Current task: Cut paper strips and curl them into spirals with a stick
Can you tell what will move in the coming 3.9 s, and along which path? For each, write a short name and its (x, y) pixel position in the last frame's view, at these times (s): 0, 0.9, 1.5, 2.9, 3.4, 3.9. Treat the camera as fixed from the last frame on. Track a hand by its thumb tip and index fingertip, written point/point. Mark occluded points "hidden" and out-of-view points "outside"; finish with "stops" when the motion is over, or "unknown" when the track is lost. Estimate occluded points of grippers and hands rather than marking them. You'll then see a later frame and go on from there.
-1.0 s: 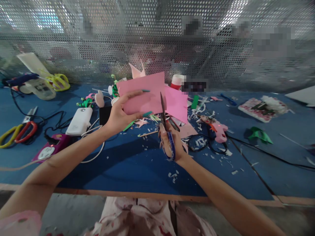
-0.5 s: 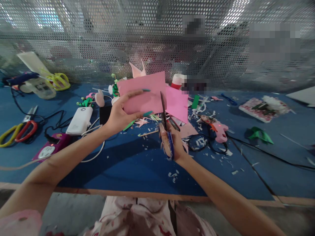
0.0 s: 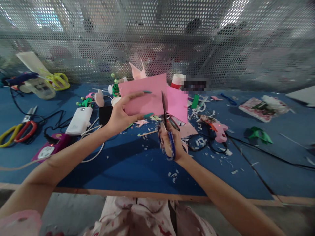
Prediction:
blue-handled scissors: (166, 124) (169, 123) (169, 123) (172, 126) (181, 122) (190, 118)
light pink paper sheet: (145, 96) (149, 102) (149, 101) (152, 110) (151, 110) (142, 109)
left hand: (148, 117)/(143, 94) (151, 120)/(148, 99) (151, 121)/(147, 99) (153, 126)/(153, 105) (153, 127)/(153, 105) (144, 116)/(143, 105)
right hand: (161, 129)/(158, 132) (162, 127)/(157, 126) (162, 127)/(158, 128) (165, 127)/(160, 123) unknown

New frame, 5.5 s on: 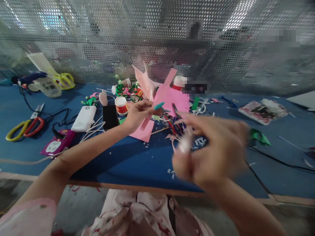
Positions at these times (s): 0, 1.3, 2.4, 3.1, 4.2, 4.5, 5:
blue-handled scissors: (179, 119) (179, 119) (177, 116) (180, 117) (155, 119) stops
narrow pink paper strip: (161, 94) (154, 124) (148, 114) (149, 72) (139, 73) (140, 74) (140, 75)
left hand: (159, 108)/(155, 108) (152, 129)/(156, 127) (151, 121)/(156, 108) (147, 111)/(148, 81) (140, 89)/(129, 65) (144, 92)/(135, 63) (143, 93)/(132, 66)

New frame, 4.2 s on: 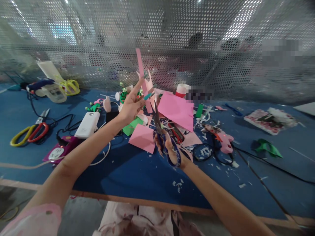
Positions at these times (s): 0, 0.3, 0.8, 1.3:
left hand: (145, 97)/(134, 74) (149, 101)/(140, 73) (148, 101)/(137, 76) (149, 102)/(140, 75)
right hand: (166, 140)/(158, 137) (164, 138)/(158, 137) (157, 141)/(157, 138) (157, 139)/(156, 139)

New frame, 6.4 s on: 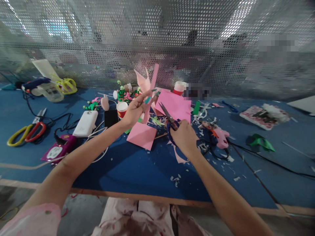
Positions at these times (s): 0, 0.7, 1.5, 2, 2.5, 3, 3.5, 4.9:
narrow pink paper strip: (151, 92) (157, 124) (160, 121) (155, 115) (159, 118) (152, 115) (157, 120) (158, 121)
left hand: (147, 104)/(150, 90) (153, 135)/(165, 125) (154, 127)/(154, 131) (152, 122)/(154, 123) (154, 124)/(154, 124) (150, 119)/(150, 122) (153, 124)/(153, 125) (153, 123)/(152, 127)

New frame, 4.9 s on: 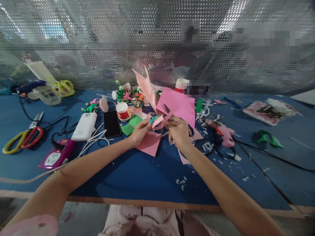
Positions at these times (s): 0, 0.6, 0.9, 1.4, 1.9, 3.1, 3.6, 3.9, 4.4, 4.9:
narrow pink paper strip: (159, 121) (159, 121) (158, 120) (155, 131) (151, 132) (162, 124) (164, 123) (163, 123) (149, 116) (156, 117)
left hand: (154, 124)/(154, 127) (155, 125)/(152, 132) (155, 125)/(152, 131) (156, 126)/(156, 122) (151, 119)/(148, 121) (162, 134)/(152, 126) (162, 130)/(154, 129) (162, 131)/(155, 130) (154, 121)/(153, 124) (154, 121)/(153, 128)
right hand: (163, 119)/(164, 123) (156, 128)/(154, 128) (158, 123)/(156, 127) (152, 128)/(154, 132) (152, 127)/(152, 131) (162, 122)/(163, 125) (165, 119)/(165, 124) (163, 120)/(163, 124) (171, 116)/(164, 123) (166, 116)/(166, 120)

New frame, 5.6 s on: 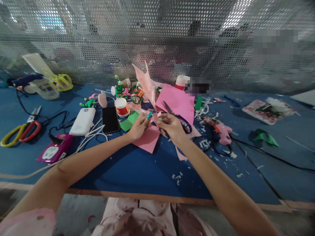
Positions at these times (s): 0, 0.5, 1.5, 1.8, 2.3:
narrow pink paper strip: (156, 118) (156, 119) (159, 121) (154, 125) (154, 121)
left hand: (152, 118)/(150, 126) (149, 118)/(150, 116) (156, 123)/(156, 126) (155, 121)/(153, 130) (150, 116)/(147, 118)

